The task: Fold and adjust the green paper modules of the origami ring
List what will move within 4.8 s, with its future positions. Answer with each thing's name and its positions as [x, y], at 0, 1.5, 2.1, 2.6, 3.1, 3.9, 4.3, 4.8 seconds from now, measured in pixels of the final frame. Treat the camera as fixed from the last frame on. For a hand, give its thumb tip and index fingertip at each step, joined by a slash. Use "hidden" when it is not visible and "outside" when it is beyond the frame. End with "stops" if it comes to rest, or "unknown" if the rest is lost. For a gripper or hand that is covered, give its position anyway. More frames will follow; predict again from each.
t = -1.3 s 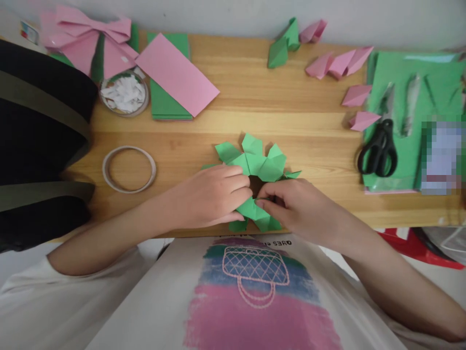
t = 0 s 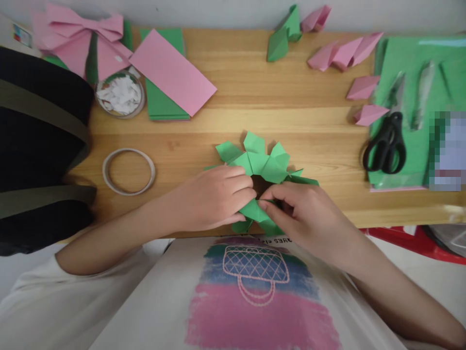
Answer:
green and pink origami ring: [258, 183] [267, 183] [275, 191] [270, 185] [272, 186] [267, 189] [268, 188] [266, 184]
left hand: [249, 216]/[247, 202] [246, 215]/[258, 199] [240, 245]/[238, 224] [261, 200]/[253, 207] [262, 200]/[272, 198] [254, 202]/[280, 191] [248, 202]/[276, 190] [248, 205]/[274, 187]
right hand: [264, 201]/[263, 213] [285, 217]/[278, 233] [302, 247]/[274, 268] [272, 236]/[256, 214] [282, 236]/[245, 212] [276, 238]/[249, 207] [273, 243]/[249, 202] [291, 208]/[256, 199]

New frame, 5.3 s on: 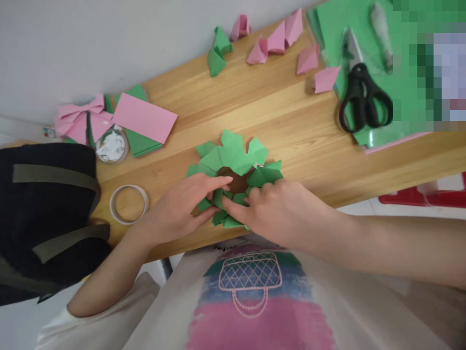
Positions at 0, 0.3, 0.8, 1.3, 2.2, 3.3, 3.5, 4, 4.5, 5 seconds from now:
green and pink origami ring: [234, 180] [237, 177] [235, 177] [234, 176] [237, 180] [227, 187] stops
left hand: [218, 202]/[232, 186] [212, 201]/[226, 195] [210, 203]/[218, 204] [214, 202]/[219, 202] [223, 211]/[227, 190] [226, 197]/[234, 196] [224, 197]/[234, 198] [228, 203]/[233, 203] [235, 206]/[236, 198] [234, 205]/[238, 203]
right hand: [251, 203]/[223, 196] [248, 206]/[228, 207] [253, 208]/[223, 207] [251, 211]/[221, 199] [247, 202]/[254, 217] [247, 200]/[239, 202] [241, 205]/[237, 203] [241, 201]/[241, 208] [241, 204]/[240, 210] [238, 209]/[235, 204]

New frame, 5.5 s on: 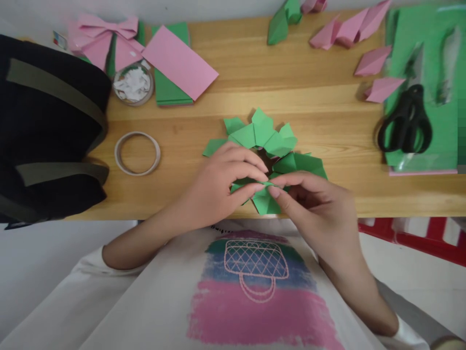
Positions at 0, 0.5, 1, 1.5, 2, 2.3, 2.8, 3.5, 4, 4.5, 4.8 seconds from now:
left hand: [266, 183]/[267, 186] [267, 185]/[266, 189] [266, 184]/[270, 191] [260, 189]/[258, 193] [255, 196]/[257, 195] [250, 201]/[260, 195] [256, 194]/[256, 188] [251, 186]/[247, 193] [245, 186]/[246, 177] stops
right hand: [269, 188]/[268, 188] [272, 184]/[272, 191] [273, 183]/[271, 192] [267, 188]/[266, 195] [266, 195]/[263, 199] [268, 195]/[267, 200] [270, 197]/[268, 201] [265, 195]/[264, 199] [269, 188]/[268, 197] [266, 184]/[264, 192] [262, 180]/[259, 186]

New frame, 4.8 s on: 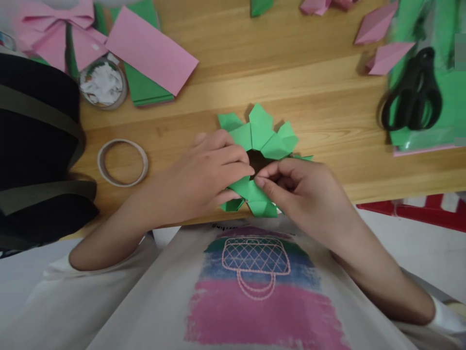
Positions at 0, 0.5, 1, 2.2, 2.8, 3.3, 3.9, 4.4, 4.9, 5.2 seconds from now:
green and pink origami ring: [257, 161] [258, 162] [257, 161] [250, 155] [249, 155] [247, 157] [244, 162] [241, 171] [232, 170] [231, 163]
left hand: [242, 189]/[245, 177] [242, 187]/[244, 179] [241, 190]/[249, 174] [244, 182]/[251, 177] [246, 182]/[246, 179] [227, 165]/[222, 172] [232, 168]/[242, 180] [207, 187]/[206, 202] [234, 188]/[228, 221] [223, 178]/[221, 206]
right hand: [259, 179]/[257, 187] [269, 195]/[270, 193] [261, 187]/[281, 211] [256, 180]/[278, 196] [255, 178]/[281, 189] [252, 177]/[265, 189] [250, 182]/[267, 195] [256, 176]/[249, 169] [248, 183]/[253, 191] [236, 178]/[237, 185]

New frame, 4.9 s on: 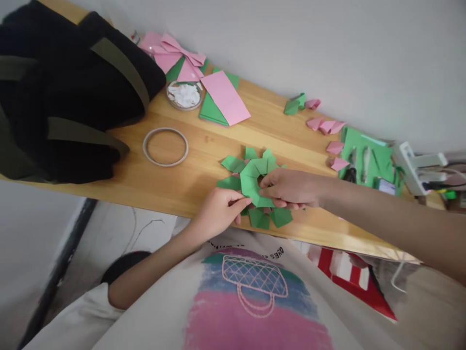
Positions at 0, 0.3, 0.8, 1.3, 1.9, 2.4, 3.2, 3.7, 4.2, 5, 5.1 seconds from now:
green and pink origami ring: [256, 185] [256, 180] [254, 179] [259, 180] [260, 178] [258, 184] [270, 173] [278, 175] stops
left hand: [249, 199]/[239, 222] [244, 189]/[238, 207] [244, 193]/[237, 203] [245, 186]/[232, 192] [246, 182]/[235, 192] [243, 192]/[233, 202] [255, 163]/[248, 175] [215, 160]/[211, 165] [198, 126]/[198, 127] [263, 195]/[268, 188] [270, 196]/[272, 190]
right hand: [261, 199]/[275, 200] [253, 192]/[260, 195] [249, 193]/[254, 194] [282, 179]/[278, 187] [251, 180]/[270, 186] [245, 188]/[261, 195] [295, 176]/[286, 182] [300, 205]/[299, 193] [287, 198]/[295, 182] [282, 196]/[275, 198] [285, 195]/[278, 199]

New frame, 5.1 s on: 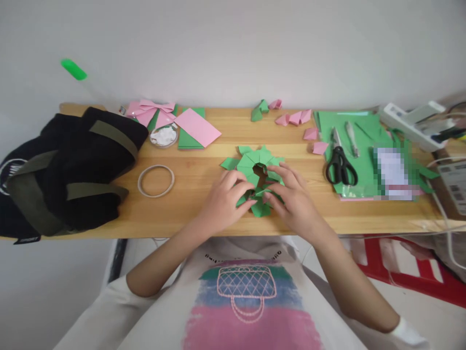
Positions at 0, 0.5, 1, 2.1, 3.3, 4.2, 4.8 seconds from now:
green and pink origami ring: [254, 179] [262, 178] [263, 178] [284, 185] [286, 204] [293, 205] [291, 213]
left hand: [253, 198]/[253, 192] [262, 188]/[256, 194] [259, 187]/[251, 196] [272, 160]/[290, 159] [279, 197]/[285, 199] [286, 194]/[268, 218] [286, 195]/[269, 221]
right hand: [265, 192]/[263, 199] [275, 204]/[270, 200] [275, 189]/[270, 184] [292, 162]/[276, 144] [275, 192]/[258, 185] unknown

